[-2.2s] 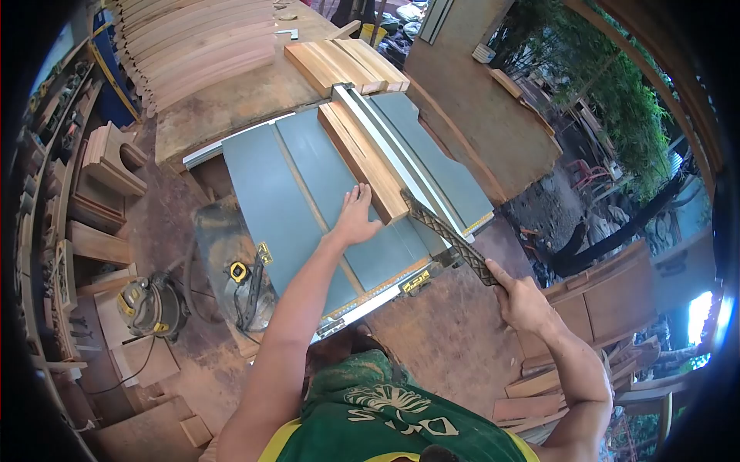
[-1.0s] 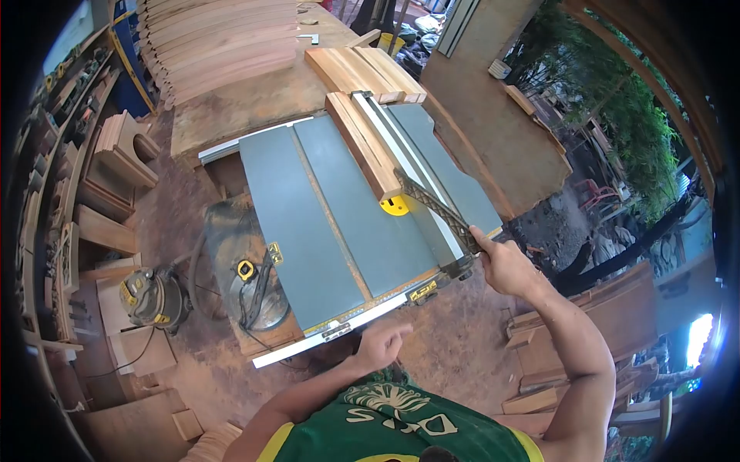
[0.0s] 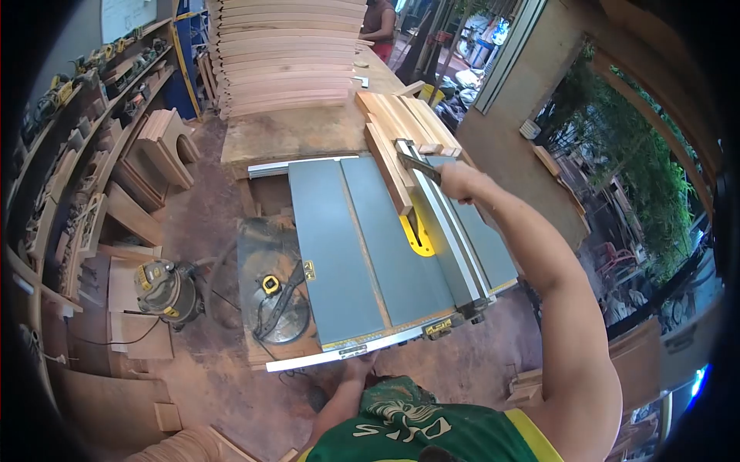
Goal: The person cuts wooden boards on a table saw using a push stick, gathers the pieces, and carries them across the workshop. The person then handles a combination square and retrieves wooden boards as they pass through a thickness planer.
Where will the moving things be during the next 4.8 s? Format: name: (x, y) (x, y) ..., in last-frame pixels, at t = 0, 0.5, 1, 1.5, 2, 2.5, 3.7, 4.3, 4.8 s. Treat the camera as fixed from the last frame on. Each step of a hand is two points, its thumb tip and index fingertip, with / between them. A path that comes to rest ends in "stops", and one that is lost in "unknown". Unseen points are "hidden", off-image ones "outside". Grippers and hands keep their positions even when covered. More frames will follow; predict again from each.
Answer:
black push stick: (423, 169) (426, 165) (403, 165) (444, 162) (443, 203) (417, 155) (503, 416) (529, 275) (490, 229)
narrow wooden offcut: (387, 169) (387, 169) (387, 171) (332, 178) stops
wooden strip with reddish end: (387, 136) (392, 146) (392, 146) (392, 146) (393, 151) (377, 125) (369, 121) stops
left hand: (365, 347)/(359, 330) (336, 343)/(353, 336) (283, 422)/(292, 426) (264, 432)/(271, 438) (264, 417)/(267, 418) (262, 429)/(260, 424) (376, 410)/(368, 405) (546, 310)/(541, 306) (511, 265)/(503, 255)
right hand: (453, 185)/(445, 185) (454, 175)/(445, 178) (438, 172)/(424, 173) (491, 174)/(478, 174) (480, 228)/(464, 214) (440, 175)/(435, 173) (490, 446)/(492, 447) (547, 326)/(547, 311) (651, 218)/(652, 205)

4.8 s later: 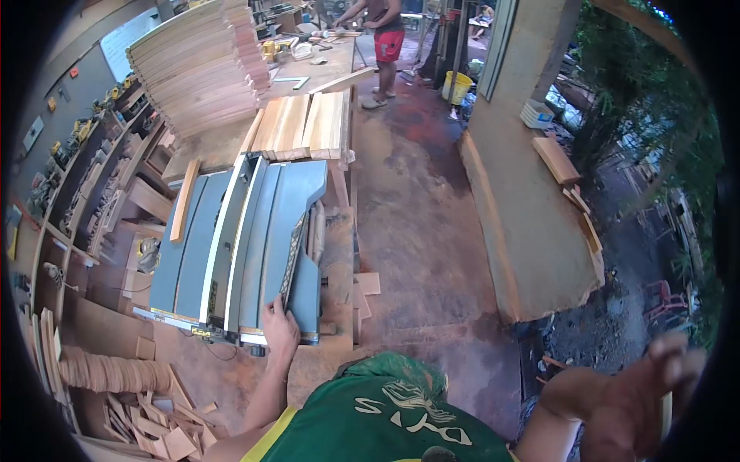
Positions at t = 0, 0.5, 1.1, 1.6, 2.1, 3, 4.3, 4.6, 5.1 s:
wooden strip with reddish end: (251, 132) (251, 132) (251, 132) (251, 132) (251, 132) (251, 132) (272, 103) (313, 89) (325, 90)
bundle of wooden boards: (324, 124) (324, 124) (324, 124) (324, 124) (324, 124) (322, 117) (328, 102) stops
wooden pencil: hidden (572, 86) (500, 28) outside hidden hidden hidden hidden hidden
left hand: (288, 313)/(278, 297) (301, 300)/(278, 296) (347, 179)/(331, 171) (362, 125)/(349, 117) (369, 98)/(355, 91) (341, 109)/(317, 101) (277, 96)/(268, 105) (315, 82)/(307, 89) (334, 86)/(322, 88)
right hand: (607, 419)/(662, 353) (656, 138)/(655, 130) (510, 32)/(502, 19) outside (398, 3)/outside (362, 71)/(362, 70) (341, 93)/(345, 89) stops

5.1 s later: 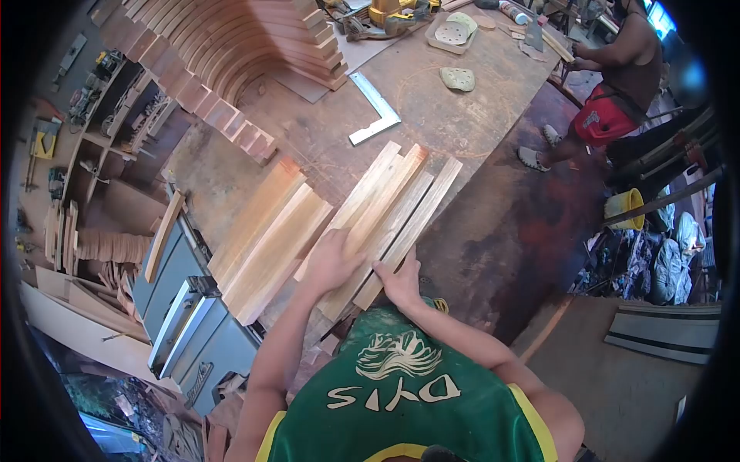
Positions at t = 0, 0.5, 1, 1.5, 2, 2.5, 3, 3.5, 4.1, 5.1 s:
wooden strip with reddish end: (376, 209) (369, 208) (363, 221) (363, 221) (363, 221) (363, 221) (363, 221) hidden hidden hidden
pale wooden strip: (409, 231) (394, 237) (381, 235) (381, 235) (381, 235) (381, 235) (381, 235) hidden hidden hidden
bundle of wooden boards: (370, 229) (370, 229) (370, 229) (370, 229) (370, 229) (370, 229) (364, 224) (371, 230) (374, 226) (380, 215)
batch of red-tipped wooden boards: (269, 240) (269, 240) (270, 240) (269, 240) (268, 234) (257, 231) (257, 231) (257, 231) (257, 231) (269, 237)
left hand: (362, 254)/(347, 230) (351, 252)/(340, 231) (265, 254)/(237, 213) (282, 293)/(263, 262) (279, 281)/(257, 249) (346, 224)/(324, 192) (347, 218)/(324, 183) (347, 225)/(347, 210) (320, 220)/(333, 217) (269, 256)/(247, 229)
right hand: (376, 265)/(406, 239) (362, 277)/(395, 250) (345, 301)/(362, 266) (358, 274)/(386, 244) (366, 262)/(394, 235) (374, 249)/(402, 229) (370, 251)/(405, 231) (371, 247)/(404, 227) (382, 241)/(397, 232) (248, 291)/(266, 265)

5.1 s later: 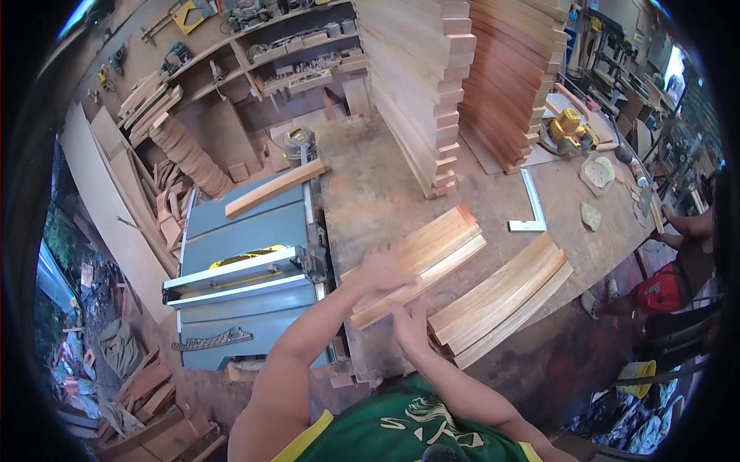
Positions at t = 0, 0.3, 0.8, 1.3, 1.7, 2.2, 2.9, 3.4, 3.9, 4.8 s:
batch of red-tipped wooden boards: (414, 264) (416, 264) (403, 274) (519, 284) (513, 290) (504, 288) hidden hidden hidden hidden
left hand: (414, 282)/(398, 245) (410, 273)/(395, 260) (402, 290)/(385, 255) (526, 316)/(510, 282) (510, 297)/(491, 268) (518, 254)/(509, 267) (501, 276)/(508, 283) (463, 339)/(444, 323) unknown
right hand: (391, 304)/(410, 289) (377, 292)/(391, 298) (353, 332)/(401, 315) (486, 361)/(529, 333) (510, 356)/(535, 333) (540, 300)/(550, 300) (546, 317)/(532, 305) (540, 290)/(524, 288) unknown

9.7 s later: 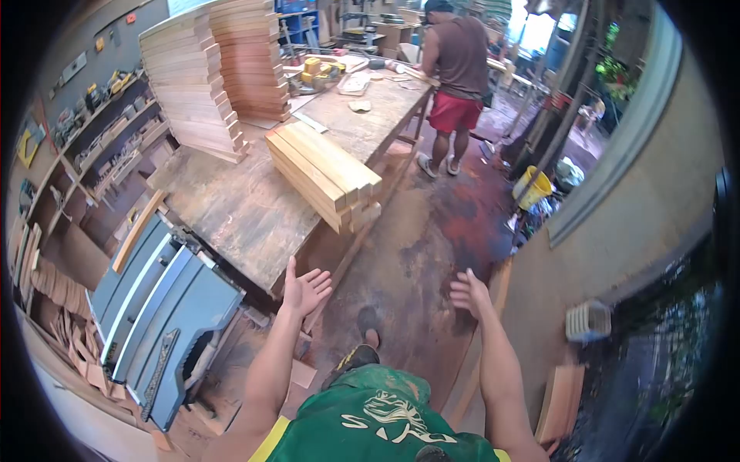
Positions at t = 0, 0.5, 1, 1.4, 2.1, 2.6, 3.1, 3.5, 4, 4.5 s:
bundle of wooden boards: (324, 176) (320, 175) (343, 204) (379, 166) (517, 125) (519, 93) (518, 80) (500, 71) (494, 63) (514, 66)
left hand: (289, 259)/(319, 271) (313, 196)/(328, 202) (324, 206)/(335, 213) (369, 165)/(371, 173) (511, 113)/(508, 122) (513, 88)/(513, 94) (514, 76)/(515, 79) (498, 67)/(498, 69) (493, 59)/(492, 61) (512, 62)/(512, 64)
right hand: (468, 273)/(456, 279) (349, 166)/(335, 182) (360, 185)/(349, 202) (410, 153)/(397, 162) (528, 129)/(520, 133) (529, 92)/(524, 96) (529, 80)/(523, 81) (513, 71)/(506, 74) (505, 63)/(499, 66) (521, 67)/(517, 69)

